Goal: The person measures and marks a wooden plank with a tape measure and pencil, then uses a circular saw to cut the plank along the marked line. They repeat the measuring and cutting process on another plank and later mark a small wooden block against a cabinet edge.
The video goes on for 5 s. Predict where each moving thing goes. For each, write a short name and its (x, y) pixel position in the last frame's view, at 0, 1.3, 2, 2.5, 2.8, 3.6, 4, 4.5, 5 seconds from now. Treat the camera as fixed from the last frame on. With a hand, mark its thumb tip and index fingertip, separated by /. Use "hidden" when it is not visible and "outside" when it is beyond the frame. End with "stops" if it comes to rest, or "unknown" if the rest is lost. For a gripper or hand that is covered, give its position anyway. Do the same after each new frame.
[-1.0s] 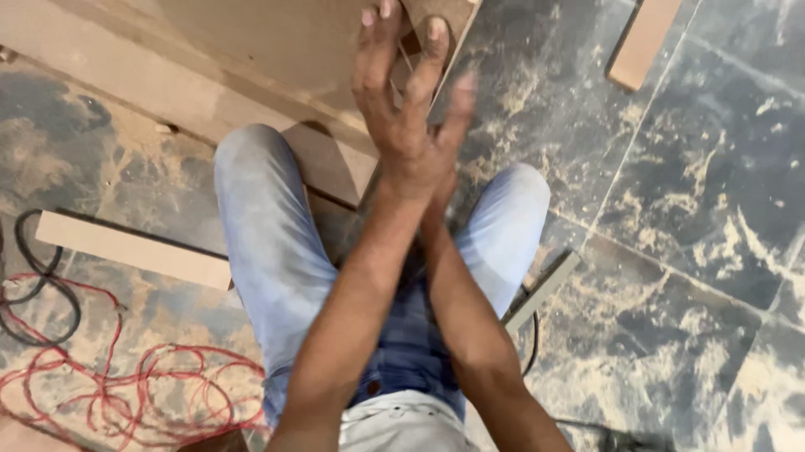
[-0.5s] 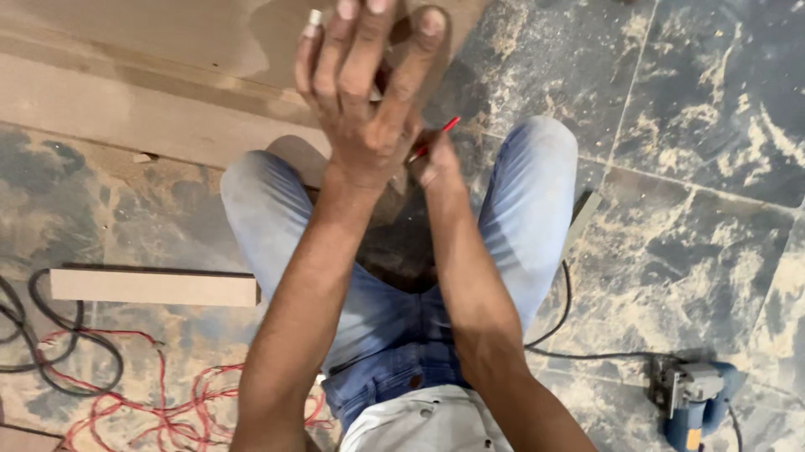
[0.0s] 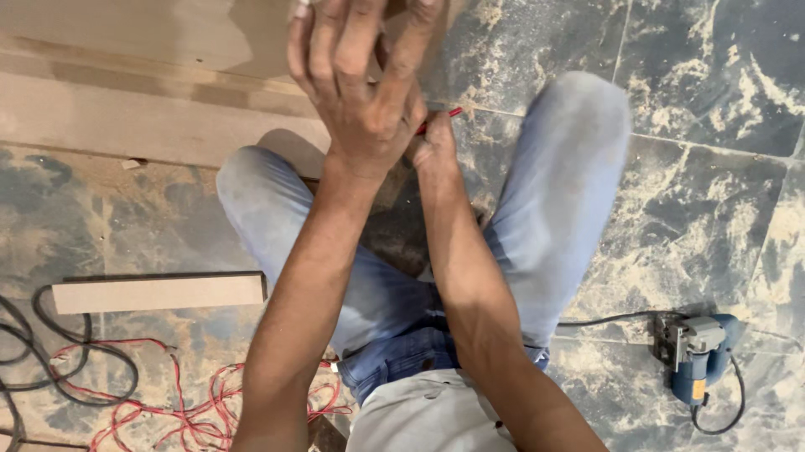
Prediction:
red pencil: (438, 121) outside outside outside outside outside outside outside outside
narrow wooden plank: hidden (493, 38) outside outside outside outside outside outside outside
left hand: (385, 36)/(427, 9) outside outside outside outside outside outside outside outside
right hand: (436, 93)/(410, 78) outside outside outside outside outside outside outside outside

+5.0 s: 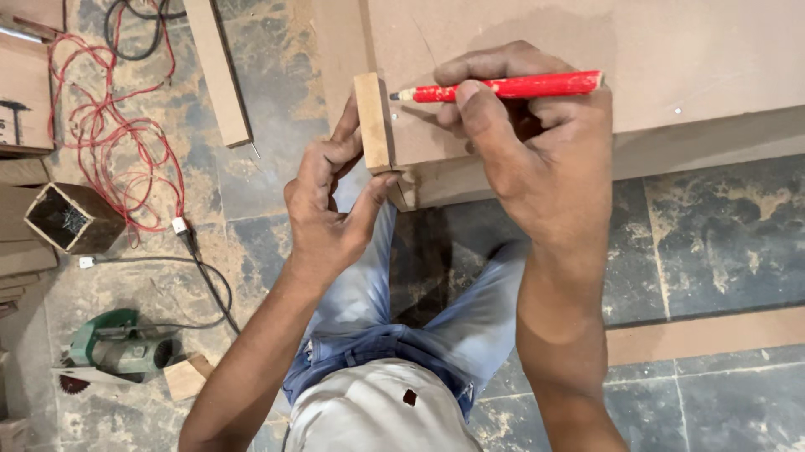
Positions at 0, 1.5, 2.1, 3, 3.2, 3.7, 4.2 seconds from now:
red pencil: (497, 89) (485, 177) (434, 109) (440, 126) (442, 125) (496, 116) (497, 56)
left hand: (390, 170)/(366, 154) (380, 169)/(354, 157) (380, 173)/(355, 160) (385, 171)/(357, 160) (379, 171)/(353, 159) (384, 175)/(358, 145) (394, 184)/(357, 139)
right hand: (463, 78)/(449, 77) (461, 174)/(430, 158) (423, 109)/(398, 89) (426, 126)/(401, 99) (421, 118)/(395, 96) (472, 94)/(436, 78) (437, 18)/(427, 49)

